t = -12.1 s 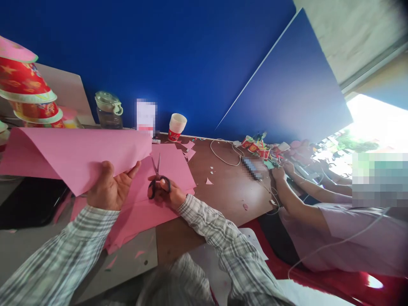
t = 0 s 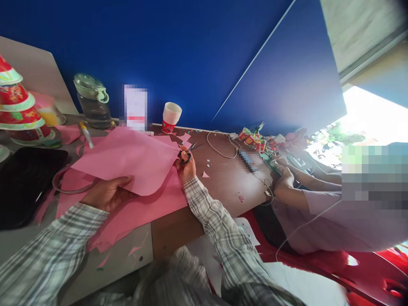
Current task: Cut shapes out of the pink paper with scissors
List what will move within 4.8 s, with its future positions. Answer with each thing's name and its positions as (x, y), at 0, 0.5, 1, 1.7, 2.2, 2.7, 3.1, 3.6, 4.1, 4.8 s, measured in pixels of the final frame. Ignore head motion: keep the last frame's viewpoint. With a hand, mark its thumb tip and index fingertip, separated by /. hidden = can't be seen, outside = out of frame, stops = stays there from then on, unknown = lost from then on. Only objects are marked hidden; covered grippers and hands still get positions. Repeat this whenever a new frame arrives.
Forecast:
pink paper sheet: (129, 158) (141, 159) (132, 160) (131, 156) (131, 157) (137, 156) (143, 159) (142, 166) (139, 165) (119, 164)
black-handled scissors: (187, 153) (201, 157) (195, 154) (166, 168) (165, 169) (179, 160) (190, 155) (190, 157) (184, 160) (174, 164)
left hand: (132, 176)/(137, 169) (116, 177)/(118, 171) (119, 176)/(123, 168) (133, 175)/(134, 171) (133, 177)/(130, 175) (121, 166)/(132, 169) (134, 176)/(141, 175) (144, 189)/(146, 183) (153, 190)/(153, 195) (133, 174)/(133, 181)
right hand: (183, 153)/(182, 147) (194, 155)/(198, 144) (189, 152)/(197, 146) (158, 176)/(157, 164) (162, 175)/(156, 169) (174, 160)/(171, 157) (186, 154)/(185, 152) (186, 152)/(184, 153) unknown

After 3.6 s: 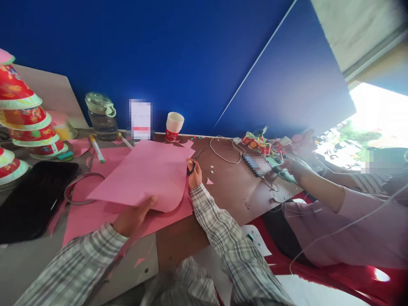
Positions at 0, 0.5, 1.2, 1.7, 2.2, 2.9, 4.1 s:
pink paper sheet: (147, 174) (144, 174) (125, 174) (121, 171) (121, 169) (121, 172) (113, 175)
black-handled scissors: (193, 164) (187, 167) (177, 172) (168, 178) (166, 180) stops
left hand: (149, 197)/(151, 191) (157, 199)/(158, 204) (138, 183)/(138, 190) (137, 183)/(137, 192) (136, 181)/(133, 195) (138, 183)/(147, 187) (131, 182)/(141, 183)

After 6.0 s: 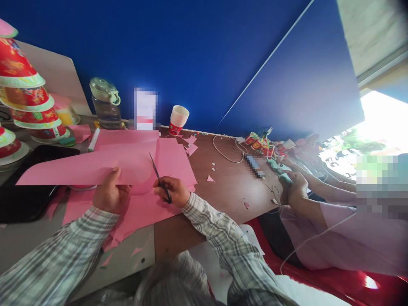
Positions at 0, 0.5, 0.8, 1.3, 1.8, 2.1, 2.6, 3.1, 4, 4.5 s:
black-handled scissors: (159, 178) (157, 180) (156, 182) (154, 183) (153, 184) (154, 185) (155, 183) (154, 183) (153, 185) (152, 186)
right hand: (153, 190)/(155, 187) (151, 192)/(154, 189) (149, 195)/(153, 190) (148, 196)/(152, 192) (147, 198)/(151, 194) (146, 197)/(150, 193) (148, 195)/(150, 191) (149, 194)/(150, 191) (147, 197)/(149, 193) (146, 199)/(149, 194)

